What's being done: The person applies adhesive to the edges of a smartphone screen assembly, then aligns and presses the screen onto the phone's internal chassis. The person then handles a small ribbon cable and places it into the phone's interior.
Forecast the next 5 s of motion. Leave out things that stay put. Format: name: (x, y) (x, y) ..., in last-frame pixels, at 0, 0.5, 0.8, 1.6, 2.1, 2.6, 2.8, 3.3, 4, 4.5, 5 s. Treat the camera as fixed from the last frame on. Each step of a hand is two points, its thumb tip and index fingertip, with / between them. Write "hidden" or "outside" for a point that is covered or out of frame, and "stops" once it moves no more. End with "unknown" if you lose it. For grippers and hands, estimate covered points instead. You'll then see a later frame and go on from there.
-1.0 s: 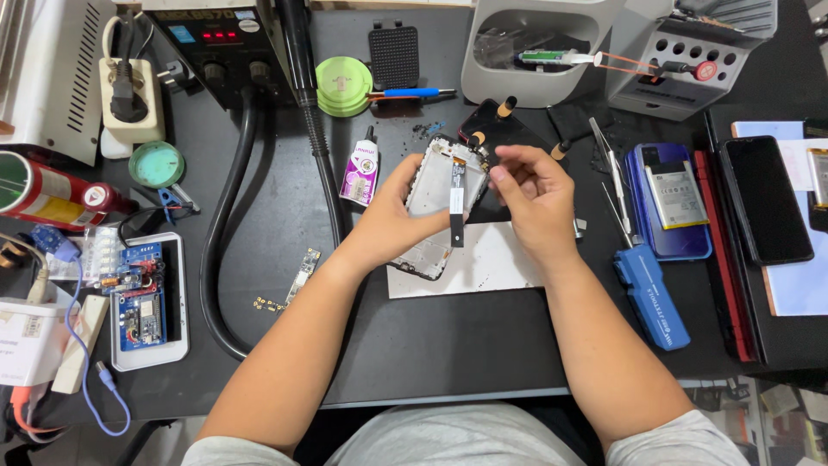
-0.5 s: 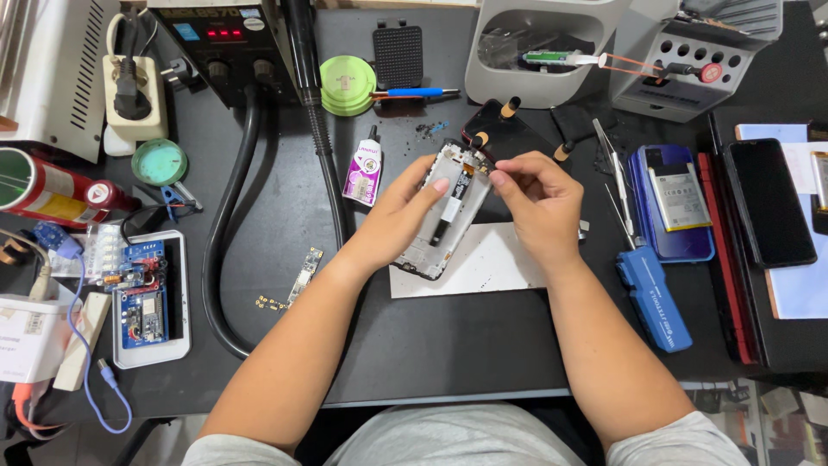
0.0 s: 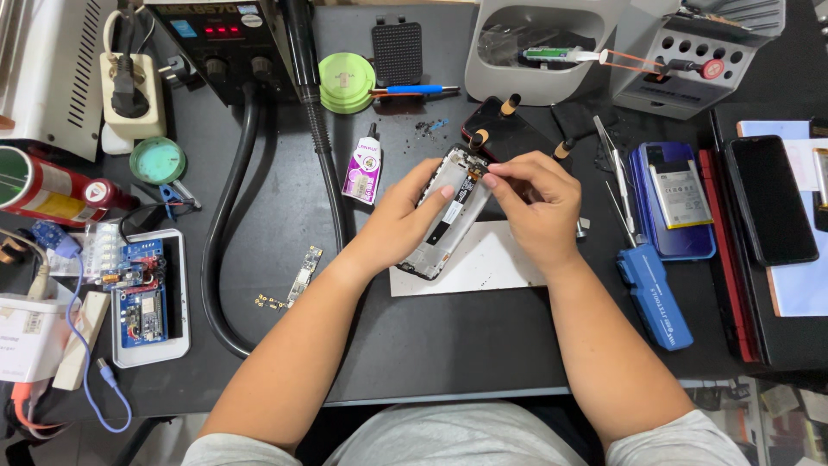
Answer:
silver phone screen chassis with ribbon cable: (446, 214) (447, 214) (447, 213) (448, 226) (447, 225) (435, 237) (431, 236) (425, 228) (387, 186) (382, 192) (392, 194)
small phone circuit board: (486, 167) (505, 157) (526, 168) (476, 167) (472, 166) (458, 170) (455, 169) hidden hidden hidden hidden
small black speaker module: hidden hidden hidden hidden hidden hidden hidden hidden hidden (425, 245) (482, 194)
black phone frame with metal plate: hidden hidden hidden hidden hidden hidden hidden (462, 182) (446, 199) (447, 196) (442, 194)
left hand: (452, 190)/(455, 167) (451, 187)/(457, 166) (451, 188)/(457, 168) (460, 199)/(469, 177) (457, 197)/(467, 178) (443, 172)/(440, 193) (442, 170)/(443, 187) (423, 158)/(435, 176) (395, 150)/(391, 124) (381, 143)/(386, 130) (389, 153)/(396, 135)
right hand: (488, 179)/(492, 168) (519, 162)/(522, 153) (537, 165)/(555, 156) (487, 183)/(491, 174) (484, 189)/(478, 172) (456, 209)/(458, 182) (455, 209)/(460, 183) (485, 186)/(494, 157) (457, 241)/(457, 227) (418, 257)/(422, 237) (462, 197)/(466, 189)

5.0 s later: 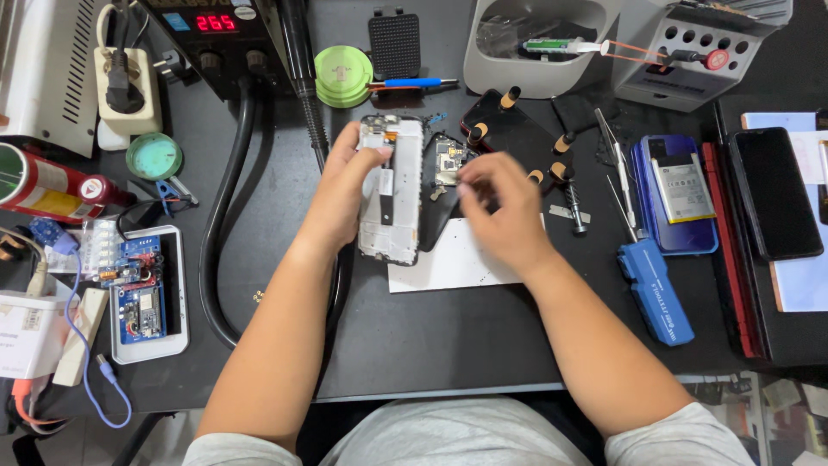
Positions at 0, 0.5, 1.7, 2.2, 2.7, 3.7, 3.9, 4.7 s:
silver phone screen chassis with ribbon cable: (391, 189) (431, 219) (435, 222) (437, 222) (440, 227) (433, 237) (433, 237) (457, 227)
small black speaker module: (481, 189) (517, 163) (455, 168) (460, 171) (467, 181) (460, 183) (463, 184) (492, 168)
left hand: (387, 147)/(394, 130) (418, 165)/(440, 154) (432, 169)/(451, 167) (437, 171)/(454, 169) (451, 186)/(454, 178) (445, 183)/(440, 180) (444, 182)/(438, 180) (275, 139)/(387, 82)
right hand: (462, 192)/(465, 184) (499, 178)/(505, 170) (476, 187)/(478, 173) (484, 181)/(480, 183) (471, 195)/(471, 188) (481, 191)/(466, 196) (482, 194)/(467, 195) (515, 182)/(500, 183)

